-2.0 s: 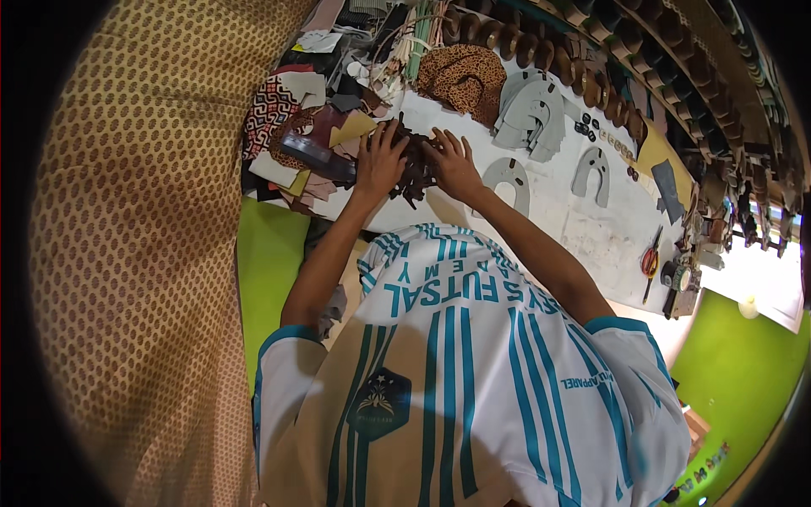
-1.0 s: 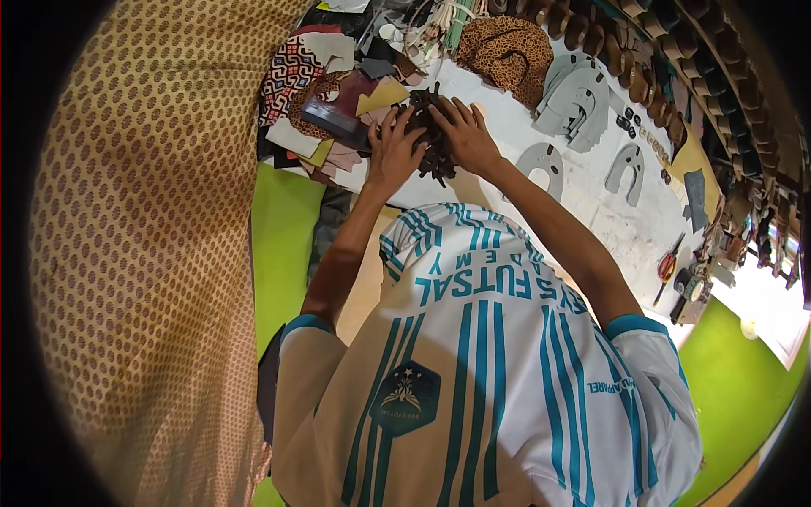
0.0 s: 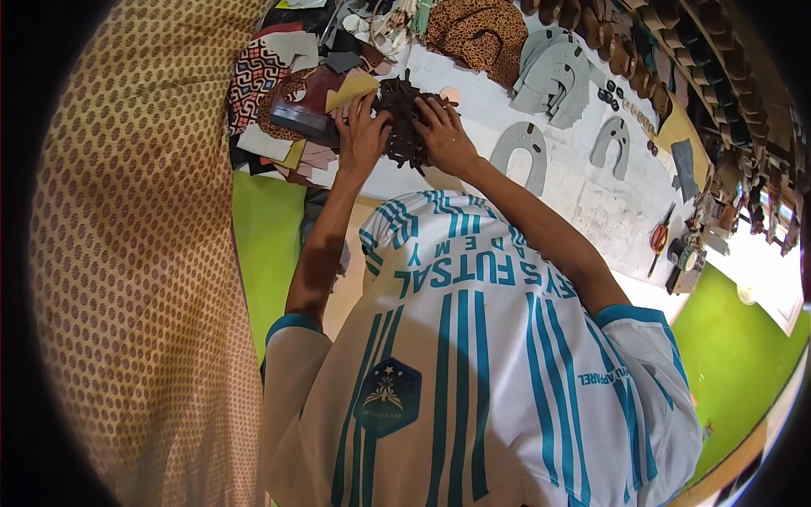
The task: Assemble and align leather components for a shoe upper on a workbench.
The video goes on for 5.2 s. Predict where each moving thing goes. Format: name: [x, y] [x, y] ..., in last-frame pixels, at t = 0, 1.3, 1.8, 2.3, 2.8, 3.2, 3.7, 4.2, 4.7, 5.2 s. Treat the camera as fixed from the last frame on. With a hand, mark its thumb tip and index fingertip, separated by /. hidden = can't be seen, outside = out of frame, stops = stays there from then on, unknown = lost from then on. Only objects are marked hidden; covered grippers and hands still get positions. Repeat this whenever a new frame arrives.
small dark brown leather strip: hidden hidden hidden hidden [436, 128] [460, 139] [501, 141] [508, 140] hidden hidden
small dark brown leather strip: hidden hidden hidden hidden [454, 122] [470, 139] [524, 147] hidden hidden hidden
left hand: [388, 128]/[387, 115] [394, 127]/[391, 119] [402, 138]/[397, 127] [401, 132]/[395, 123] [438, 131]/[436, 128] [461, 142]/[457, 138] [503, 147]/[499, 142] [507, 143]/[508, 135] stops
right hand: [422, 146]/[412, 116] [428, 140]/[418, 120] [428, 134]/[423, 118] [423, 128]/[420, 119] [452, 132]/[455, 121] [475, 143]/[472, 140] [527, 155]/[528, 146] [520, 147]/[519, 127] stops

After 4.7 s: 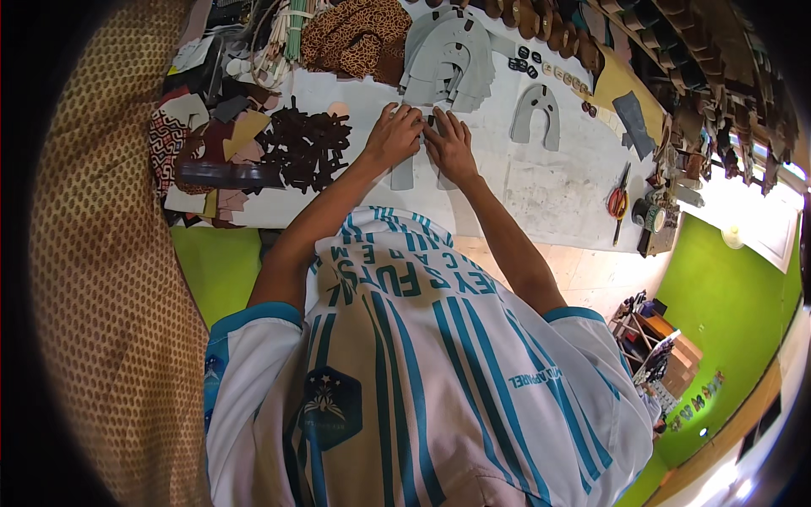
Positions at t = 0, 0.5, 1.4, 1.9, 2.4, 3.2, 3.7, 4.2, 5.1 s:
right hand: [428, 143]/[422, 122] [427, 142]/[422, 120] [427, 142]/[422, 122] [424, 145]/[422, 123] [424, 145]/[422, 124] [424, 146]/[422, 128] [422, 145]/[421, 125] [422, 146]/[422, 124] [450, 135]/[463, 112]

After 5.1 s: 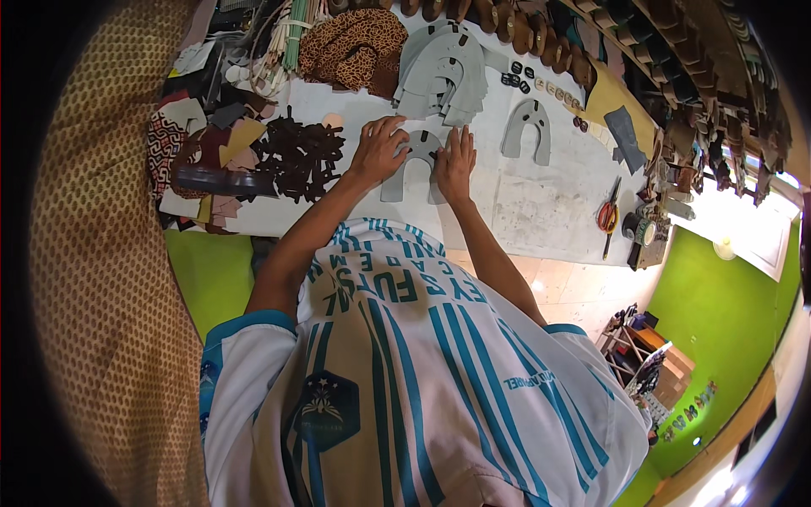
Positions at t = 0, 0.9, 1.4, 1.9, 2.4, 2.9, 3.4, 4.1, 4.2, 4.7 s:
grey U-shaped leather upper: [421, 147] [421, 147] [421, 147] [421, 147] [429, 161] [517, 184] [546, 149] [531, 116] [530, 117] [539, 116]
small dark brown leather strip: [408, 148] hidden hidden [405, 143] [443, 143] [481, 144] [517, 146] [505, 115] [504, 116] hidden
small dark brown leather strip: [433, 155] hidden hidden [432, 148] [468, 162] [511, 180] [538, 154] [528, 124] stops
left hand: [405, 150]/[404, 143] [417, 147]/[389, 110] [419, 149]/[391, 110] [401, 140]/[396, 114] [405, 158]/[402, 148] [479, 178]/[474, 170] [518, 143]/[511, 138] [504, 110]/[496, 105] [503, 111]/[497, 105] [513, 124]/[518, 103]
right hand: [442, 150]/[455, 127] [428, 153]/[462, 132] [429, 151]/[464, 130] [445, 143]/[448, 132] [430, 152]/[432, 145] [515, 180]/[517, 176] [543, 153]/[543, 153] [529, 123]/[532, 121] stops

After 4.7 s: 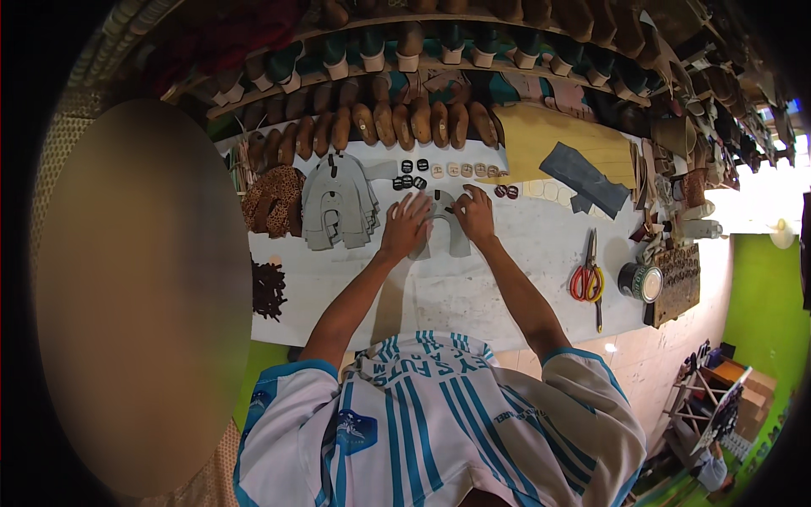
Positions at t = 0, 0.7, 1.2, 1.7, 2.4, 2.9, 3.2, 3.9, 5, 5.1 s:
grey U-shaped leather upper: hidden hidden hidden hidden [340, 180] [328, 259] [324, 338] [327, 270] stops
left hand: [427, 222]/[425, 199] [431, 230]/[426, 202] [434, 232]/[428, 204] [436, 230]/[429, 202] [327, 183]/[322, 170] [321, 275]/[315, 269] [313, 336]/[308, 332] [326, 282]/[317, 261] [327, 311]/[322, 285] [318, 322]/[316, 299]
right hand: [453, 206]/[459, 204] [439, 228]/[440, 200] [440, 231]/[442, 203] [442, 228]/[444, 201] [362, 189]/[361, 171] [352, 262]/[351, 255] [344, 338]/[347, 333] [341, 284]/[336, 260] [330, 304]/[323, 277] [324, 310]/[312, 284]

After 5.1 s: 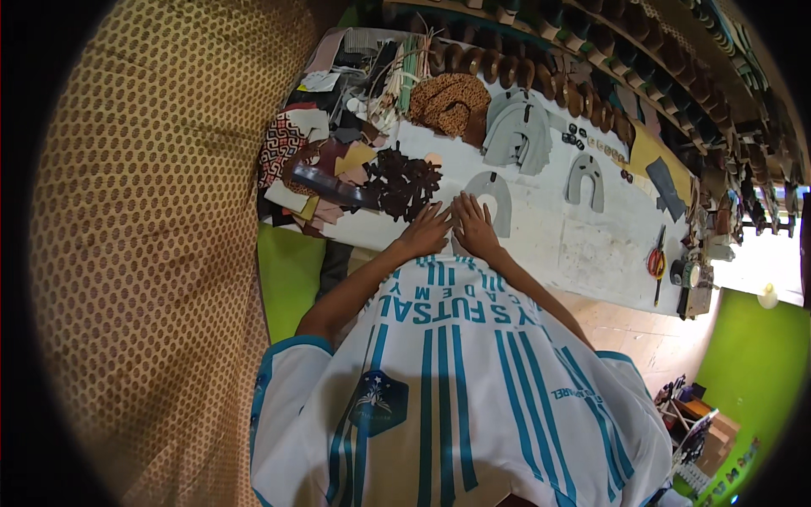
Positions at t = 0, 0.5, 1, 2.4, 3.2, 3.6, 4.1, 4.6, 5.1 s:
small dark brown leather strip: hidden hidden hidden hidden hidden [424, 173] [435, 172] [463, 182] [477, 210]
left hand: [444, 244]/[450, 217] [436, 224]/[440, 216] [425, 219]/[428, 205] [413, 174]/[414, 166] [412, 176]/[411, 169] [413, 181]/[409, 172] [433, 182]/[425, 175] [460, 185]/[458, 184] [474, 210]/[472, 206]
right hand: [455, 231]/[457, 199] [450, 231]/[443, 200] [440, 226]/[436, 193] unknown

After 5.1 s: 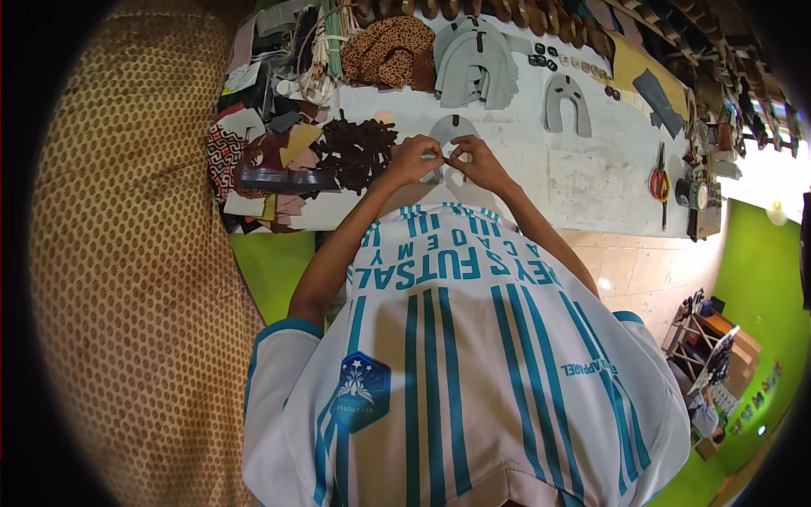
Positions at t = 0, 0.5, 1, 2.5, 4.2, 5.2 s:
small dark brown leather strip: [446, 160] [469, 141] [469, 143] [466, 140] stops
left hand: [442, 161]/[440, 156] [457, 138]/[460, 130] [454, 140]/[458, 132] unknown
right hand: [450, 163]/[453, 162] [475, 144]/[477, 141] [472, 148]/[474, 142] [470, 142]/[472, 136] stops

